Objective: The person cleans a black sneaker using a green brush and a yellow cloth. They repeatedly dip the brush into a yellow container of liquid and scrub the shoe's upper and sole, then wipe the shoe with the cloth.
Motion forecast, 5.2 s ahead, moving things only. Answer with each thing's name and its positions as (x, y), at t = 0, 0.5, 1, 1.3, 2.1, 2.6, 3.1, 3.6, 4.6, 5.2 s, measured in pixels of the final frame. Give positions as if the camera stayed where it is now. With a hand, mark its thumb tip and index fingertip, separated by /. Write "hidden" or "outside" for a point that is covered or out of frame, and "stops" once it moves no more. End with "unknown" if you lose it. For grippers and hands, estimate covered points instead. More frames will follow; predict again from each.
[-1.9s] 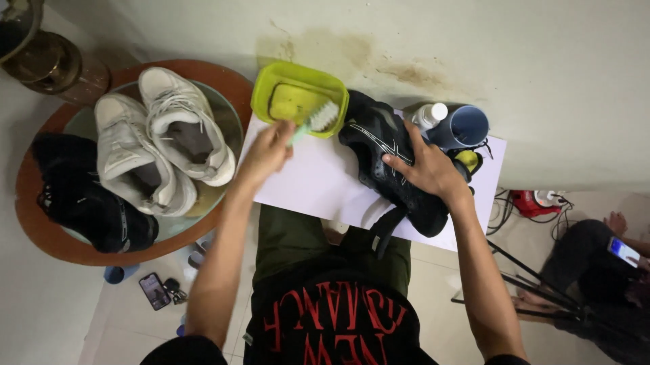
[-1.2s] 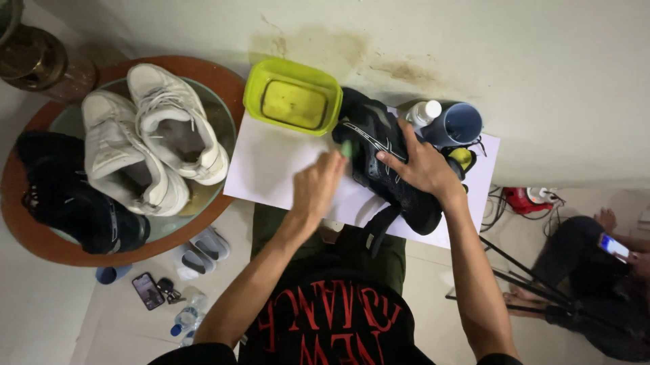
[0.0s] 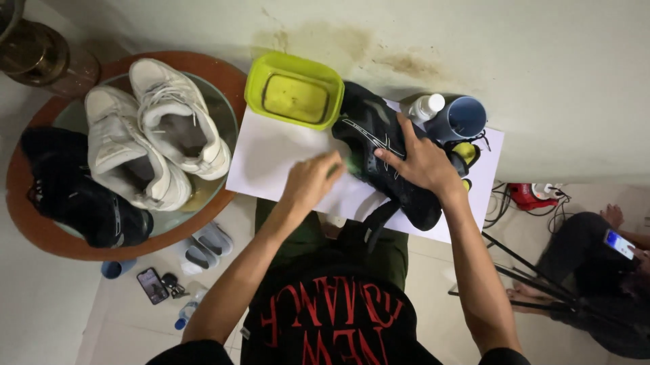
green brush: (347, 164) (343, 143) (349, 161) (345, 145) (339, 161) (348, 166) (339, 161) (338, 153) (351, 135) (356, 143)
black sneaker with white stripes: (386, 164) (384, 163) (386, 164) (385, 165) (390, 168) (397, 172) (398, 173) (401, 172) (400, 174) (397, 181)
left hand: (342, 169)/(338, 167) (340, 150)/(336, 149) (347, 171)/(341, 168) (344, 151)/(340, 154) (333, 173)/(328, 170) (334, 178)/(332, 174) (327, 168)/(325, 167) (324, 160)/(323, 160) (340, 144)/(338, 142) (347, 146)/(348, 137)
right hand: (378, 152)/(397, 120) (378, 151)/(396, 119) (379, 153)/(397, 120) (377, 152)/(396, 120) (384, 156)/(398, 120) (397, 155)/(403, 122) (394, 159)/(401, 124) (400, 162)/(401, 126) (397, 160)/(405, 126) (393, 167)/(413, 134)

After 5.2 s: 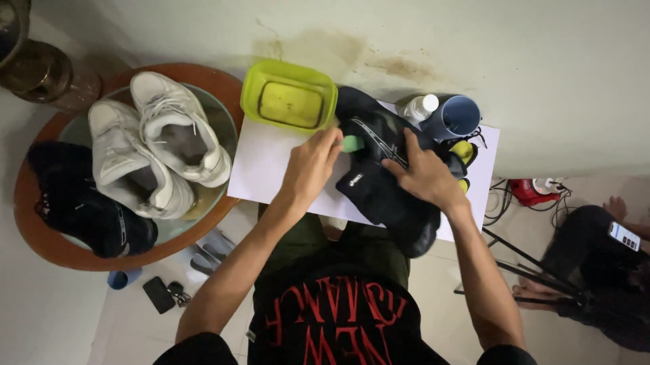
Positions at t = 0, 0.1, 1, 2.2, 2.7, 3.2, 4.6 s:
green brush: (348, 144) (349, 151) (342, 157) (337, 161) (336, 171) (335, 164) (300, 160)
black sneaker with white stripes: (391, 180) (394, 186) (399, 195) (387, 196) (383, 198) (385, 199) (399, 196)
left hand: (340, 147)/(341, 139) (344, 153)/(340, 145) (335, 159)/(328, 151) (326, 162)/(319, 157) (341, 174)/(340, 173) (321, 170)/(324, 169) (290, 165)/(288, 161)
right hand: (386, 167)/(405, 133) (391, 171)/(410, 141) (388, 179)/(379, 138) (377, 180)/(371, 141) (376, 182)/(366, 141) (379, 182)/(372, 140) (380, 177)/(377, 136)

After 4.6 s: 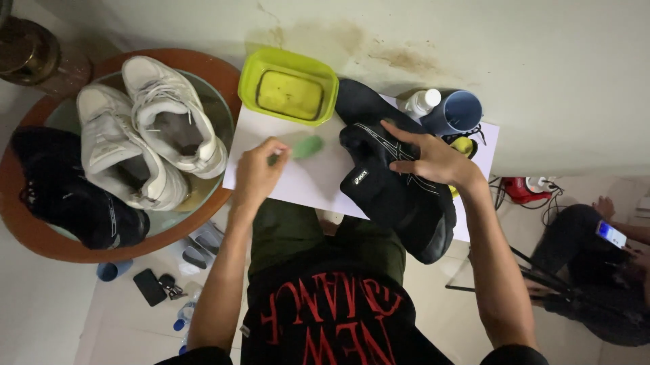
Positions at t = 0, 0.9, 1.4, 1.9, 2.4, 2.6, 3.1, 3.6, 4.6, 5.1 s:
green brush: (300, 150) (348, 149) (348, 150) (341, 150) (330, 156) (345, 154) (348, 166) (348, 150) stops
black sneaker with white stripes: (400, 189) (398, 188) (403, 189) (404, 189) (402, 189) (399, 190) (393, 184) (375, 184) stops
left hand: (289, 155)/(288, 151) (341, 149)/(340, 149) (338, 152)/(337, 148) (326, 153)/(325, 149) (317, 159)/(315, 157) (336, 157)/(334, 158) (336, 167)/(333, 167) (352, 191)/(345, 179) (351, 194)/(337, 171) (351, 192)/(338, 173)
right hand: (383, 168)/(380, 127) (387, 172)/(380, 130) (390, 170)/(381, 129) (391, 169)/(380, 128) (389, 171)/(380, 130) (383, 171)/(375, 129) (388, 178)/(384, 133) (376, 177)/(387, 125) (397, 178)/(391, 143) (399, 177)/(392, 178)

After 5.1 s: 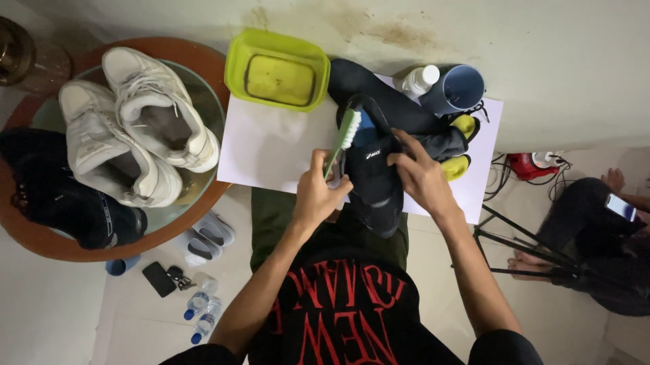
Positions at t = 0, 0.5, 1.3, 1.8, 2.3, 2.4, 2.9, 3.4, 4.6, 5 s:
green brush: (344, 138) (352, 143) (349, 143) (350, 142) (342, 146) (340, 146) (321, 146) (337, 133) hidden (334, 161)
black sneaker with white stripes: (373, 166) (371, 165) (371, 165) (369, 164) (373, 167) (373, 166) (373, 165) (376, 164) (386, 171) (387, 173)
yellow and dark gray cloth: (449, 145) (449, 145) (449, 145) (449, 145) (449, 145) (449, 145) (449, 145) (451, 151) (335, 129) (336, 129)
left hand: (348, 179)/(333, 160) (356, 187)/(341, 164) (365, 183)/(338, 166) (366, 190)/(342, 169) (329, 167)/(334, 172) (327, 165)/(331, 172) (315, 165)/(318, 169) (373, 181)/(343, 159) (365, 171)/(339, 143) (364, 174)/(340, 152)
right hand: (398, 161)/(390, 163) (371, 197)/(375, 168) (386, 197)/(392, 136) (367, 186)/(364, 147) (360, 183)/(367, 159) (355, 176)/(369, 161) (367, 155)/(364, 148) (413, 163)/(415, 128) (339, 118)/(356, 120) (344, 114)/(358, 121)

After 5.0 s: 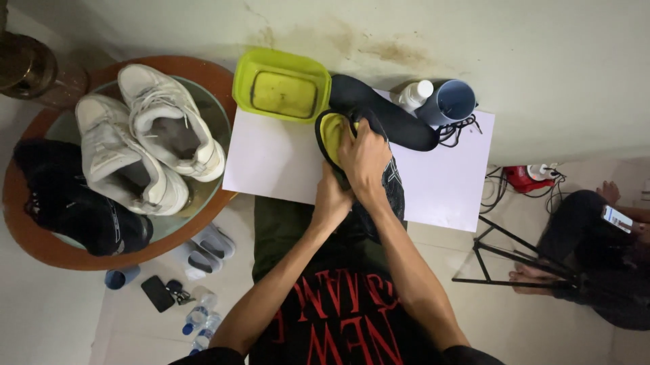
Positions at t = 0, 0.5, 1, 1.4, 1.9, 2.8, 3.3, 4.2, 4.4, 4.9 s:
green brush: (335, 170) (333, 148) (335, 156) (335, 149) (327, 135) (321, 147) (285, 80) (299, 85) (298, 84) (282, 77)
black sneaker with white stripes: (386, 182) (385, 191) (378, 192) (370, 186) (376, 195) (375, 171) (370, 169) (369, 171) (369, 171) (376, 176)
yellow and dark gray cloth: (337, 140) (366, 140) (351, 121) (352, 108) (349, 152) (424, 150) (438, 161) stops
left hand: (364, 183)/(341, 162) (361, 178)/(344, 173) (368, 179)/(344, 175) (368, 178)/(345, 173) (368, 180)/(350, 163) (319, 168)/(322, 164) (275, 80)/(267, 98) (282, 84)/(274, 87) (277, 79)/(273, 83) (265, 79)/(261, 82)
right hand: (345, 126)/(358, 133) (389, 129)/(386, 120) (342, 123)/(363, 92) (366, 106)/(365, 79) (357, 163)/(363, 131) (429, 171)/(432, 138) (363, 191)/(387, 144) (353, 193)/(384, 148) (354, 190)/(373, 157) (363, 170)/(369, 170)

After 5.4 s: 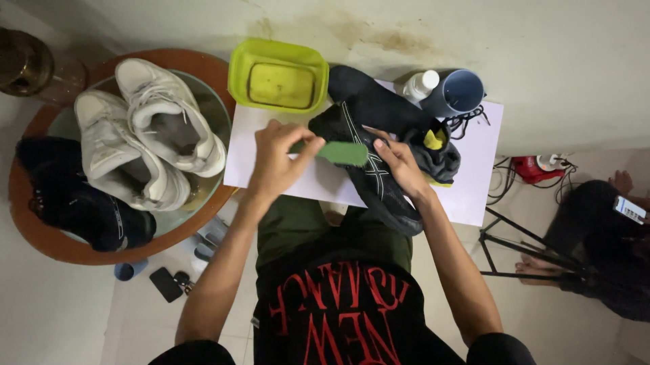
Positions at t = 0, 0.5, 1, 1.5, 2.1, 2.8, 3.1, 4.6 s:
green brush: (335, 152) (343, 160) (376, 178) (388, 187) (363, 160) (347, 170) (305, 166) (279, 141)
black sneaker with white stripes: (369, 167) (368, 163) (372, 158) (373, 158) (375, 160) (362, 164) (369, 171) (332, 172)
left hand: (324, 142)/(315, 146) (334, 143)/(325, 144) (368, 157)/(359, 161) (383, 164)/(371, 166) (352, 138)/(342, 140) (339, 155)/(327, 161) (286, 156)/(291, 171) (259, 122)/(250, 132)
right hand: (376, 143)/(364, 159) (373, 135)/(379, 163) (380, 127)/(391, 159) (382, 129)/(392, 158) (379, 128)/(390, 157) (365, 147)/(386, 163) (375, 142)/(399, 171) (317, 154)/(315, 141)

